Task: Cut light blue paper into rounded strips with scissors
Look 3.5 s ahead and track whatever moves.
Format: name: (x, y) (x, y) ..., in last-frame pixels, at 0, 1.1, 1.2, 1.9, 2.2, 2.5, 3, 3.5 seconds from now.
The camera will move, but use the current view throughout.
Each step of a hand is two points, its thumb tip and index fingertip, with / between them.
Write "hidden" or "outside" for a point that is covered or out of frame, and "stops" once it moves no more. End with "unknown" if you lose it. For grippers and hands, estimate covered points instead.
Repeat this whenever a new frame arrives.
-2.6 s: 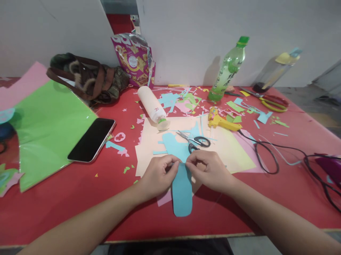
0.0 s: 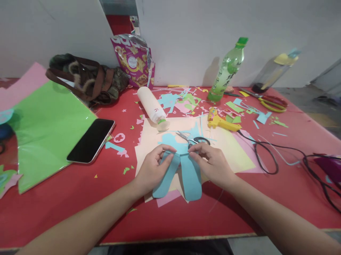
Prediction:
light blue rounded paper strip: (166, 176) (172, 179) (172, 179) (180, 182) (174, 171) (174, 165) (180, 134) (175, 130)
light blue rounded paper strip: (191, 178) (195, 182) (195, 181) (193, 178) (208, 169) (215, 165) (193, 160) (193, 160)
left hand: (175, 155)/(175, 153) (178, 155)/(178, 159) (178, 156)/(179, 160) (179, 158)/(179, 161) (171, 145)/(179, 147) (171, 143)/(174, 143) (185, 133)/(178, 127) (179, 134)/(170, 121)
right hand: (191, 153)/(189, 155) (189, 157)/(187, 161) (190, 157)/(187, 161) (191, 154)/(197, 155) (202, 140)/(206, 143) (205, 135)/(207, 138) (207, 122)/(200, 125) (229, 125)/(224, 116)

